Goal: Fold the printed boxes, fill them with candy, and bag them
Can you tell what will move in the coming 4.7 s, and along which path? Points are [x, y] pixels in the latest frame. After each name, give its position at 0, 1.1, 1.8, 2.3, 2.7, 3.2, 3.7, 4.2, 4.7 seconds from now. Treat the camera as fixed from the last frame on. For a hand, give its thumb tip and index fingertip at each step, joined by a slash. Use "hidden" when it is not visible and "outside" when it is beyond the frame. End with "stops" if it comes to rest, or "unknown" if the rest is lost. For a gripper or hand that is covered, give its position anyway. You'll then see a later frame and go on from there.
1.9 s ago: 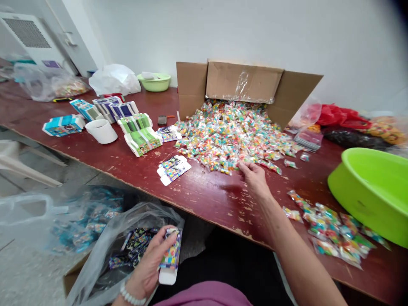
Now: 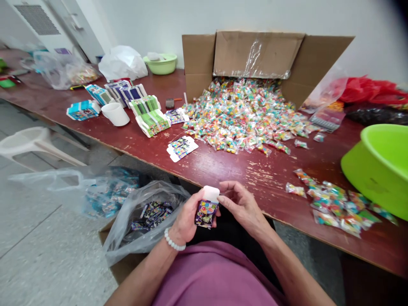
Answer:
purple printed candy box: [183, 149] [183, 149] [183, 149] [185, 147] [202, 171] [212, 192] [216, 187] [216, 187] [218, 191]
left hand: [203, 190]/[217, 200] [203, 189]/[217, 195] [150, 180]/[154, 178] [185, 154]/[179, 146] [200, 170]/[193, 172] [226, 209]/[224, 203] [228, 201]/[231, 194] [230, 202]/[231, 199] [232, 202]/[226, 197]
right hand: [219, 196]/[220, 187] [208, 200]/[211, 204] [226, 186]/[227, 178] [225, 186]/[223, 183] [222, 177]/[222, 172] [213, 189]/[211, 180] [206, 197]/[213, 175] [209, 193]/[213, 176] [223, 184]/[217, 177]

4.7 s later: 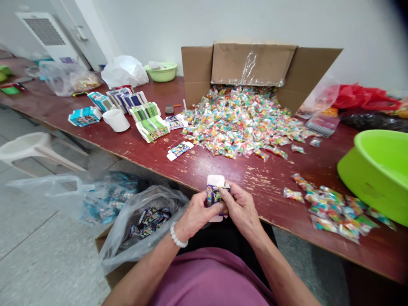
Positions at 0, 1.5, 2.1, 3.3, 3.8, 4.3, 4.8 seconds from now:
purple printed candy box: [216, 196] [206, 211] [201, 213] [196, 201] [201, 206] [197, 210] [196, 214]
wrapped colorful candy: hidden hidden hidden [222, 173] [209, 195] hidden hidden
left hand: [229, 207]/[224, 202] [204, 186]/[219, 199] [199, 186]/[214, 191] [201, 201]/[200, 195] [204, 193]/[211, 196] [198, 191]/[208, 196] [194, 187]/[206, 196]
right hand: [221, 189]/[215, 183] [212, 193]/[210, 195] [208, 202]/[202, 199] [226, 171]/[226, 169] [214, 191]/[211, 182] [210, 193]/[209, 183] [205, 198]/[203, 200]

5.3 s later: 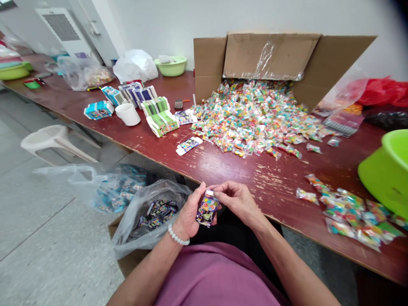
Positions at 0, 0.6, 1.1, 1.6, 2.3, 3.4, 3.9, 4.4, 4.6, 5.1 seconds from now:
purple printed candy box: [189, 145] [189, 145] [191, 142] [191, 138] [221, 194] [217, 195] [221, 194] [221, 200] [224, 200] [227, 205]
left hand: [206, 184]/[219, 187] [161, 194]/[164, 193] [192, 149]/[183, 143] [191, 146]/[184, 139] [229, 205]/[233, 201] [223, 215]/[224, 212] [224, 214]/[224, 212] [229, 217]/[231, 213] [235, 219]/[232, 217] [241, 228]/[233, 219]
right hand: [213, 192]/[217, 196] [219, 186]/[220, 180] [226, 183]/[225, 181] [225, 182]/[225, 180] [228, 181]/[226, 181] [223, 199]/[218, 194] [230, 196]/[221, 189] [232, 201]/[229, 198] [231, 202]/[228, 201] [228, 212]/[234, 215]

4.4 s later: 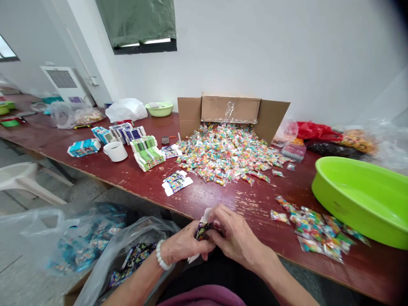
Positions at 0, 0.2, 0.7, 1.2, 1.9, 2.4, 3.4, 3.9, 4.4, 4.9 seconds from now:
purple printed candy box: [203, 229] [205, 229] [207, 234] [209, 226] [207, 237] [202, 240] [199, 240] [197, 254] [186, 241] [198, 234]
wrapped colorful candy: hidden hidden hidden hidden hidden hidden hidden [219, 184] [221, 194] [207, 228]
left hand: [213, 247]/[214, 244] [217, 248]/[215, 247] [222, 257]/[216, 249] [215, 233]/[214, 220] [210, 229]/[210, 219] [201, 217]/[212, 218] [203, 215]/[211, 215] [199, 250]/[195, 245] [190, 249]/[191, 243] [205, 245]/[205, 231]
right hand: [214, 230]/[211, 226] [213, 231]/[210, 230] [210, 241]/[215, 243] [216, 217]/[215, 219] [213, 219]/[214, 213] [210, 221]/[210, 228] [207, 226]/[205, 230] [220, 187]/[218, 186] [223, 198]/[227, 196] [209, 223]/[209, 224]

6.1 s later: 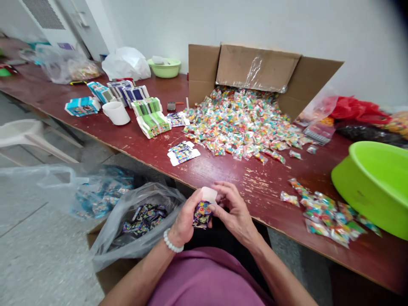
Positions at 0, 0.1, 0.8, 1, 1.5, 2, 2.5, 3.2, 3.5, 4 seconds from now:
purple printed candy box: [203, 212] [203, 211] [201, 219] [202, 218] [191, 215] hidden hidden hidden hidden hidden
purple printed candy box: [184, 153] [184, 153] [184, 153] [184, 153] [184, 153] [184, 153] [185, 152] [206, 200] [206, 197] [208, 205]
left hand: [201, 192]/[211, 198] [201, 192]/[211, 198] [202, 192]/[213, 197] [198, 192]/[215, 199] [190, 194]/[198, 191] [179, 162]/[173, 153] [186, 156]/[179, 158] [219, 215]/[218, 217] [209, 222]/[211, 222] [216, 219]/[214, 220]

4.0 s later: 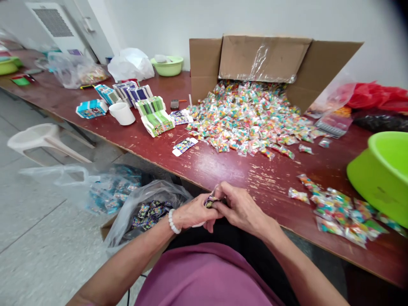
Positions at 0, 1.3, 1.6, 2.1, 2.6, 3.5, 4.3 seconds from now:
purple printed candy box: [211, 201] [216, 198] [215, 207] [208, 208] [207, 204] [202, 219] [205, 200]
wrapped colorful candy: hidden hidden hidden hidden hidden [220, 145] [217, 184]
left hand: [220, 215]/[218, 216] [218, 199]/[212, 186] [216, 198]/[214, 193] [206, 185]/[220, 194] [207, 185]/[221, 199] [207, 213]/[205, 208] [212, 203]/[215, 196]
right hand: [218, 203]/[217, 202] [222, 187]/[220, 184] [221, 191]/[221, 186] [216, 193]/[214, 196] [211, 187]/[214, 191] [220, 147]/[217, 142] [222, 179]/[223, 183]

